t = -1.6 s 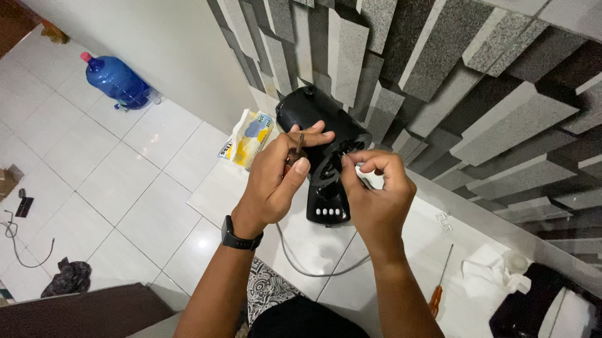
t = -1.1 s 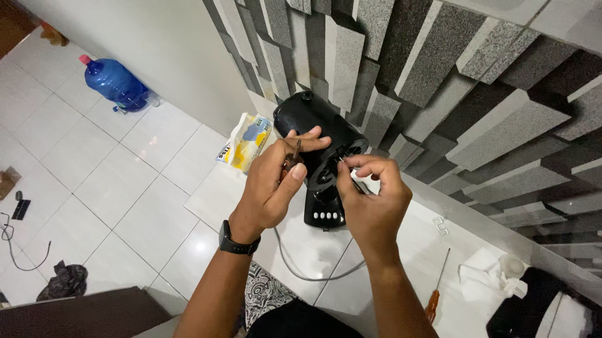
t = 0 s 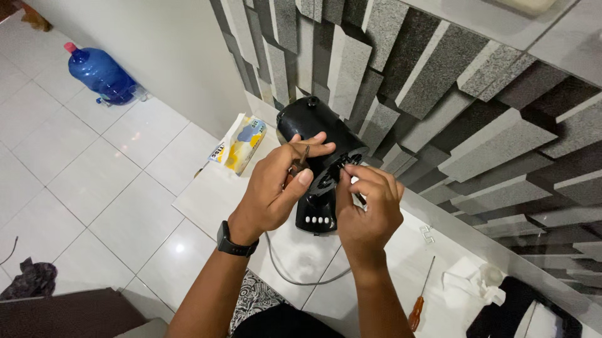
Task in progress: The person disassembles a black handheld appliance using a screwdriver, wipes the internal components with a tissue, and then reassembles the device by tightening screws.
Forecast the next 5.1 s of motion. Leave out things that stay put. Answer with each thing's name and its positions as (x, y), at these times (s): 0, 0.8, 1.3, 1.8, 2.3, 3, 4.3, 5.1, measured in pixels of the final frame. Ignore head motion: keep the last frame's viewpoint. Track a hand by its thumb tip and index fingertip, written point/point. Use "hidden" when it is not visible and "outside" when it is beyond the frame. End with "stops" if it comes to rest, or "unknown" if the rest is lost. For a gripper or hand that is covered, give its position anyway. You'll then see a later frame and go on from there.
right hand: (340, 171)/(353, 186) (342, 171)/(357, 179) (344, 167)/(361, 173) (341, 172)/(354, 184) (341, 171)/(352, 181) (342, 171)/(352, 178) (341, 172)/(348, 166) (352, 174)/(357, 167)

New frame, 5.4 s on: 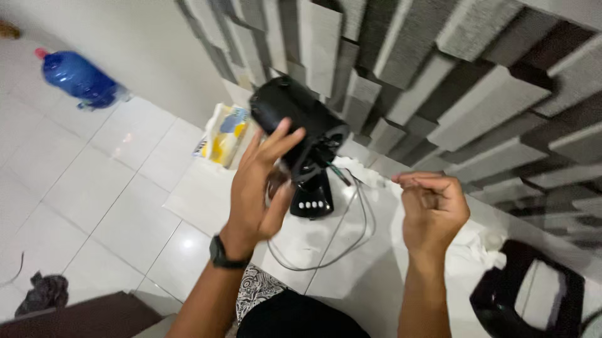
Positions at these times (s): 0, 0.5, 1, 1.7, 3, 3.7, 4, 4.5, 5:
short brown-handled screwdriver: (277, 178) (312, 254) (341, 279) (348, 274) (322, 200) (321, 203) (318, 198) (314, 196) (311, 189)
small silver screw: (349, 181) (368, 213) (380, 234) (390, 230) hidden hidden hidden hidden hidden
left hand: (284, 176)/(291, 148) (324, 253)/(317, 255) (352, 284)/(346, 276) (360, 287)/(358, 269) (308, 200)/(321, 197) (293, 198)/(300, 208) (276, 144)/(225, 96) (283, 151)/(241, 93) (296, 179)/(237, 87)
right hand: (408, 180)/(419, 183) (394, 237)/(393, 236) (378, 238)/(382, 232) (404, 239)/(407, 229) (312, 205)/(316, 197) (317, 209)/(319, 204) (316, 206)/(320, 200) (306, 201)/(321, 187) (307, 202)/(318, 176)

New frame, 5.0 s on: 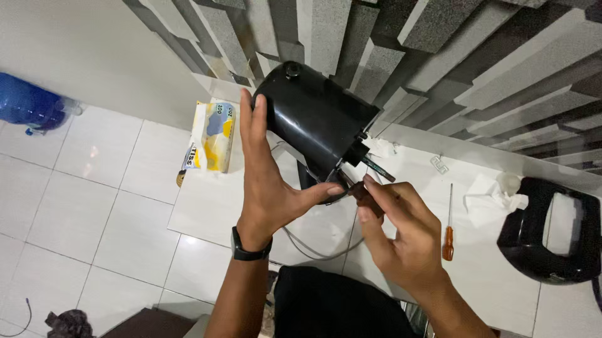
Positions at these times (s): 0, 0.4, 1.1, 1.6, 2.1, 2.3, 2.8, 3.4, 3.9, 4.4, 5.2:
short brown-handled screwdriver: (363, 196) (370, 193) (371, 188) (361, 187) (360, 183) (360, 185) (356, 189) (368, 191) (364, 196) (363, 195) (359, 189)
left hand: (343, 189)/(256, 96) (342, 183)/(271, 97) (343, 174)/(268, 98) (336, 173)/(271, 81) (335, 173)/(267, 82) (333, 178)/(267, 87) (316, 183)/(313, 184) (349, 186)/(367, 189) (356, 192)/(375, 199) (315, 154)/(260, 93) (341, 176)/(264, 90)
right hand: (361, 211)/(368, 179) (370, 204)/(379, 183) (369, 201)/(385, 180) (355, 197)/(369, 182) (351, 199)/(356, 191) (357, 196)/(368, 185) (354, 202)/(360, 202) (374, 205)/(386, 185) (368, 211)/(381, 189) (366, 207)/(378, 187) (361, 210)/(362, 191)

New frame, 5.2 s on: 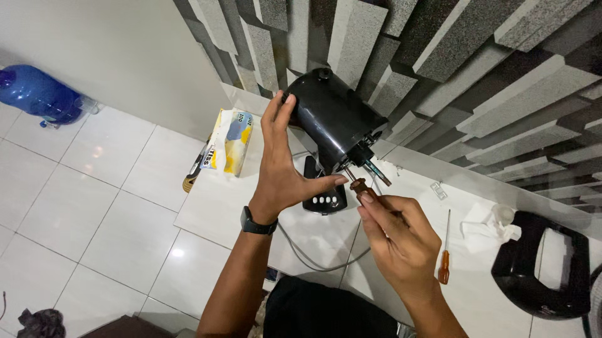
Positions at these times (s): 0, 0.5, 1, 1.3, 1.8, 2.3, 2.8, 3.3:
right hand: (363, 212)/(366, 193) (366, 205)/(374, 189) (364, 212)/(381, 192) (363, 210)/(374, 189) (363, 207)/(369, 193) (362, 207)/(369, 200) stops

